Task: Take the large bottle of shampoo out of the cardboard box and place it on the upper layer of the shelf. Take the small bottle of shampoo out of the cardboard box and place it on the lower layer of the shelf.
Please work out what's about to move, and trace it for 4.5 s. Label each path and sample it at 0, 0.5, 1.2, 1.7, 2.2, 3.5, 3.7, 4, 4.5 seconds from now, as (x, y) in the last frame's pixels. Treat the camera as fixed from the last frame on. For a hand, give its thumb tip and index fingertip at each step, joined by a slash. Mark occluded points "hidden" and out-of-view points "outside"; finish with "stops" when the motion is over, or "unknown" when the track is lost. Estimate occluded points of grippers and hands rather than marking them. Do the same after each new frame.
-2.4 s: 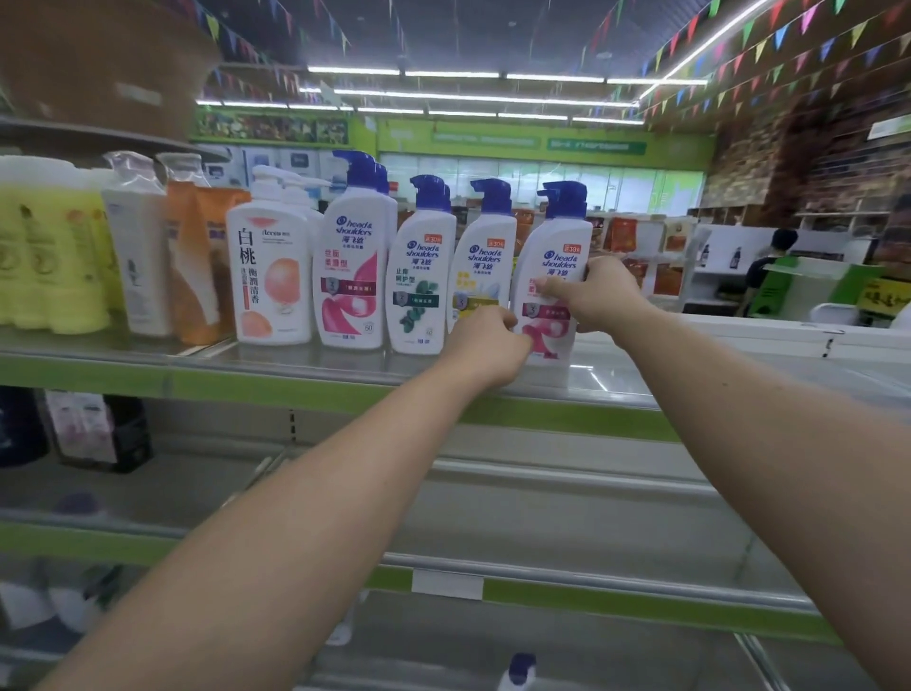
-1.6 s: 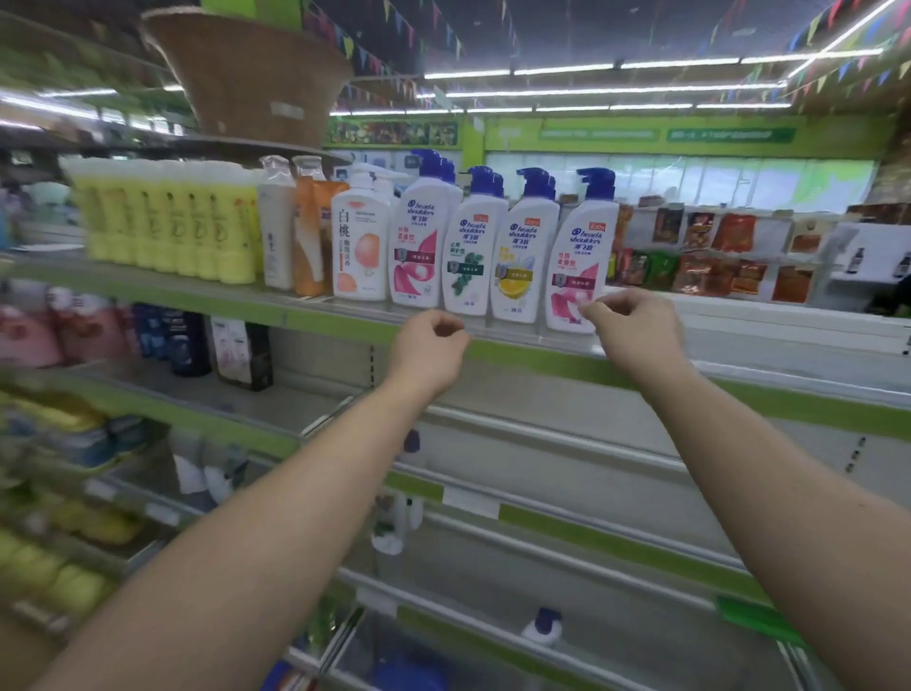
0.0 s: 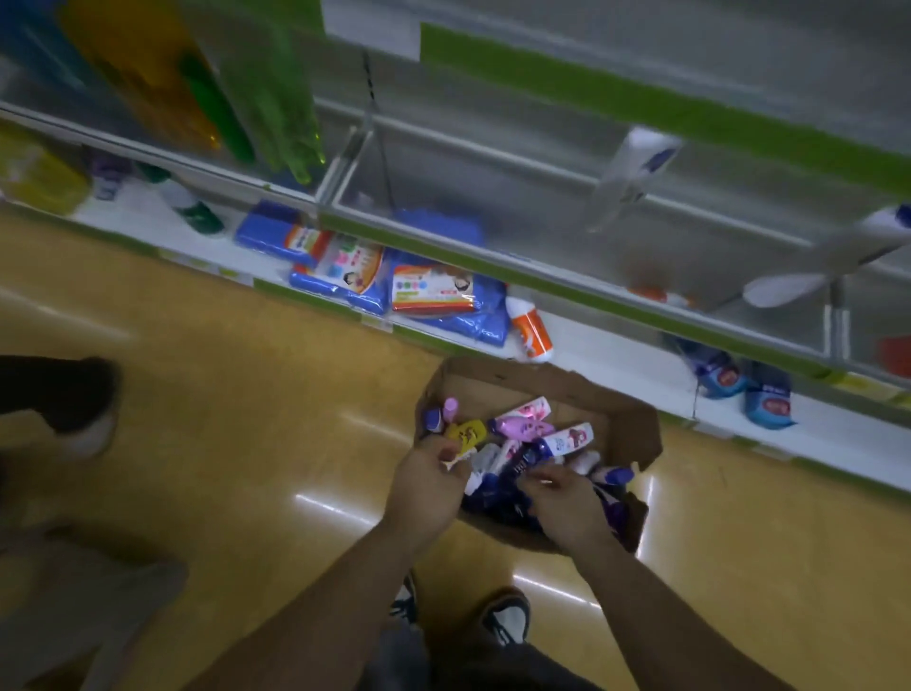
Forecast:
small blue-capped pink-label shampoo bottle: hidden hidden (545, 470) (522, 442) (517, 434) (687, 440) outside hidden hidden
small white Clear shampoo bottle: (504, 456) (504, 456) (504, 456) (496, 448) (487, 441) (728, 408) hidden hidden hidden
left hand: (464, 464)/(462, 452) (482, 448)/(484, 443) (470, 475)/(475, 452) (474, 482)/(489, 453) (485, 440)/(481, 426) (630, 375)/(649, 327) (895, 367)/outside unknown
right hand: (522, 478)/(518, 488) (514, 467)/(508, 463) (503, 486)/(494, 454) (518, 443)/(535, 443) (507, 437)/(522, 430) (704, 439)/(725, 408) outside unknown

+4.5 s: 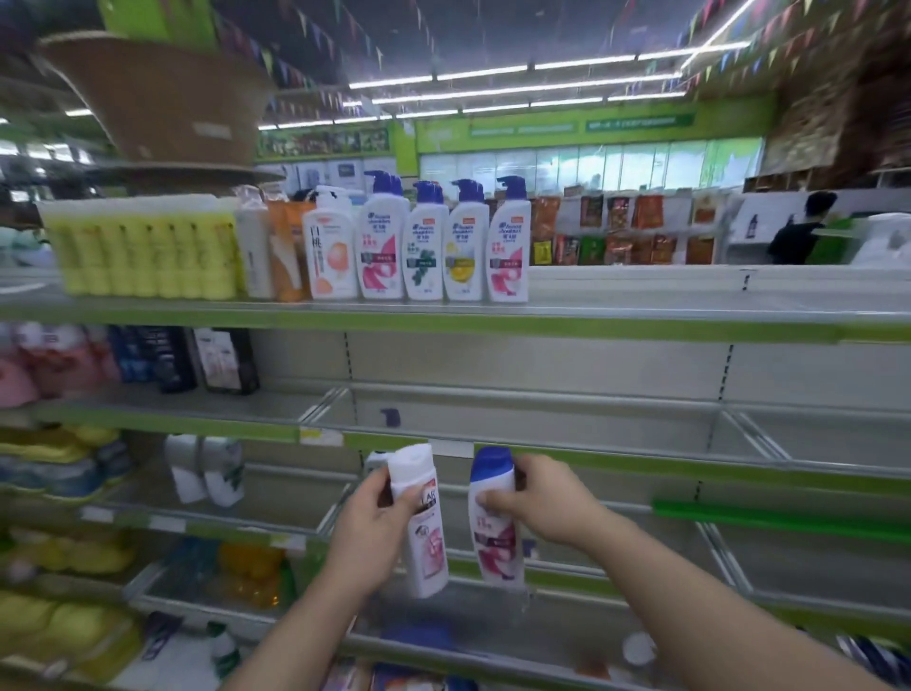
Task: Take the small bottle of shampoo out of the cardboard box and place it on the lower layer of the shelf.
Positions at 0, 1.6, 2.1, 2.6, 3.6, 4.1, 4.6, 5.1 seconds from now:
small blue-capped pink-label shampoo bottle: (494, 519) (341, 364) stops
small white Clear shampoo bottle: (419, 520) (246, 383) (245, 378) (265, 374) (443, 371) (469, 375) stops
left hand: (419, 489)/(421, 473) (245, 369)/(247, 359) (243, 366)/(245, 354) (264, 362)/(269, 349) (309, 365)/(311, 357) (301, 379)/(304, 367) (282, 410)/(283, 403) (227, 491)/(228, 490)
right hand: (481, 495)/(498, 493) (325, 343)/(349, 364) unknown

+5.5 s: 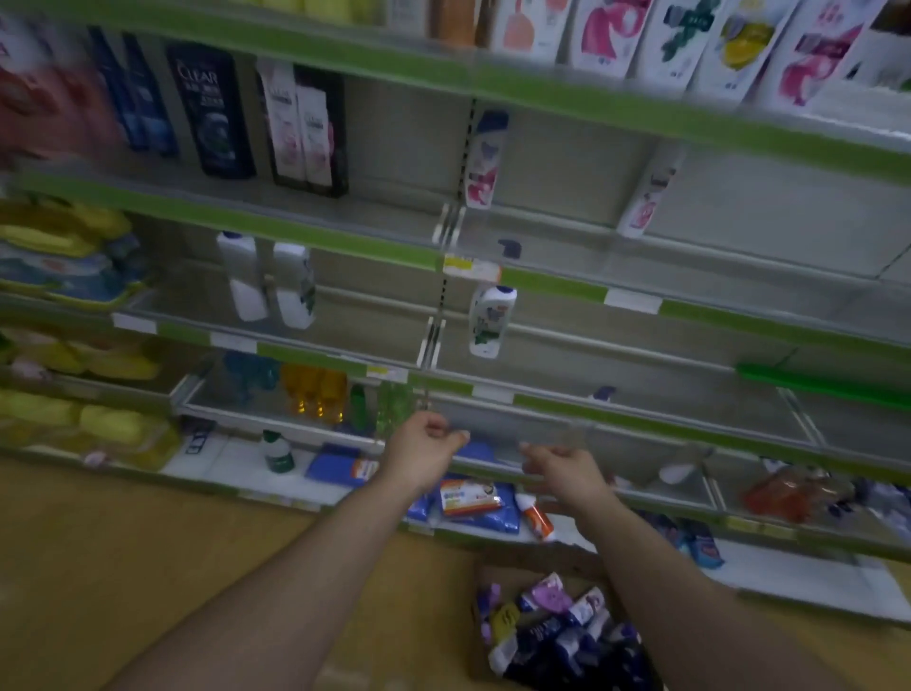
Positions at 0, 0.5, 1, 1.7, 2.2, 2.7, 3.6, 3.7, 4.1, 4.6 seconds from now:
small blue-capped pink-label shampoo bottle: hidden hidden (598, 625) (598, 625) (598, 625) (596, 628) (610, 600) (619, 597) (672, 556) (757, 492)
small blue-capped pink-label shampoo bottle: hidden hidden (572, 641) (572, 641) (572, 641) (576, 634) (578, 592) (586, 583) (634, 541) (708, 482)
left hand: (467, 428)/(449, 423) (569, 534)/(552, 530) (592, 600)/(578, 598) (574, 647)/(563, 641) (570, 670)/(560, 633) (572, 648)/(569, 624) (587, 600)/(580, 590) (594, 592)/(589, 583) (647, 553)/(634, 539) (710, 494)/(704, 475)
right hand: (521, 444)/(523, 457) (614, 546)/(617, 557) (636, 603)/(641, 615) (594, 630)/(594, 635) (595, 653)/(582, 623) (595, 643)/(589, 622) (612, 598)/(621, 594) (622, 592)/(630, 585) (668, 557)/(671, 549) (751, 485)/(756, 479)

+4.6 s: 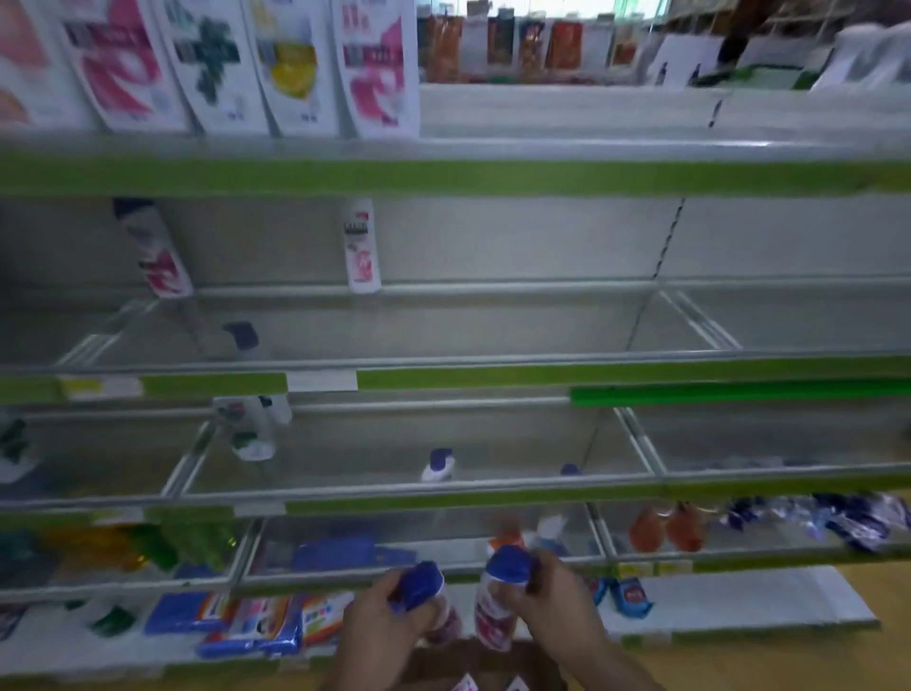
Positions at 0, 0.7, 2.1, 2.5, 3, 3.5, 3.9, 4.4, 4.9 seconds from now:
small blue-capped pink-label shampoo bottle: (501, 596) (425, 495) (66, 259) (47, 253) (46, 253) (44, 254) (14, 248) stops
small blue-capped pink-label shampoo bottle: (428, 601) (317, 501) outside outside outside outside outside outside (106, 267)
left hand: (443, 613)/(432, 588) (329, 453)/(317, 432) outside outside outside outside outside outside/(17, 235) outside
right hand: (487, 590)/(507, 572) (419, 455)/(427, 428) (86, 234)/(96, 244) (71, 226)/(82, 242) unknown

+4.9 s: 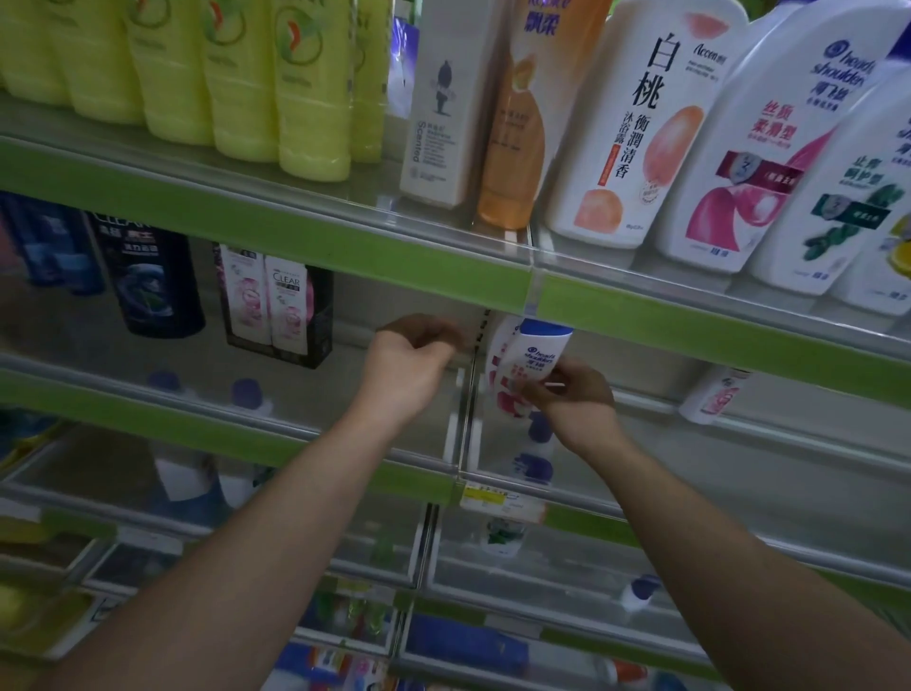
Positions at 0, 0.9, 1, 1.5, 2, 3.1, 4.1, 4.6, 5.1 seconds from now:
left hand: (452, 339)/(465, 330) (445, 354)/(457, 346) (451, 355)/(463, 352) (483, 373)/(481, 372) (547, 469)/(540, 458) outside outside outside outside
right hand: (516, 386)/(523, 369) (506, 383)/(527, 370) (507, 382)/(527, 368) (552, 403)/(566, 398) (651, 506)/(649, 507) outside outside outside outside

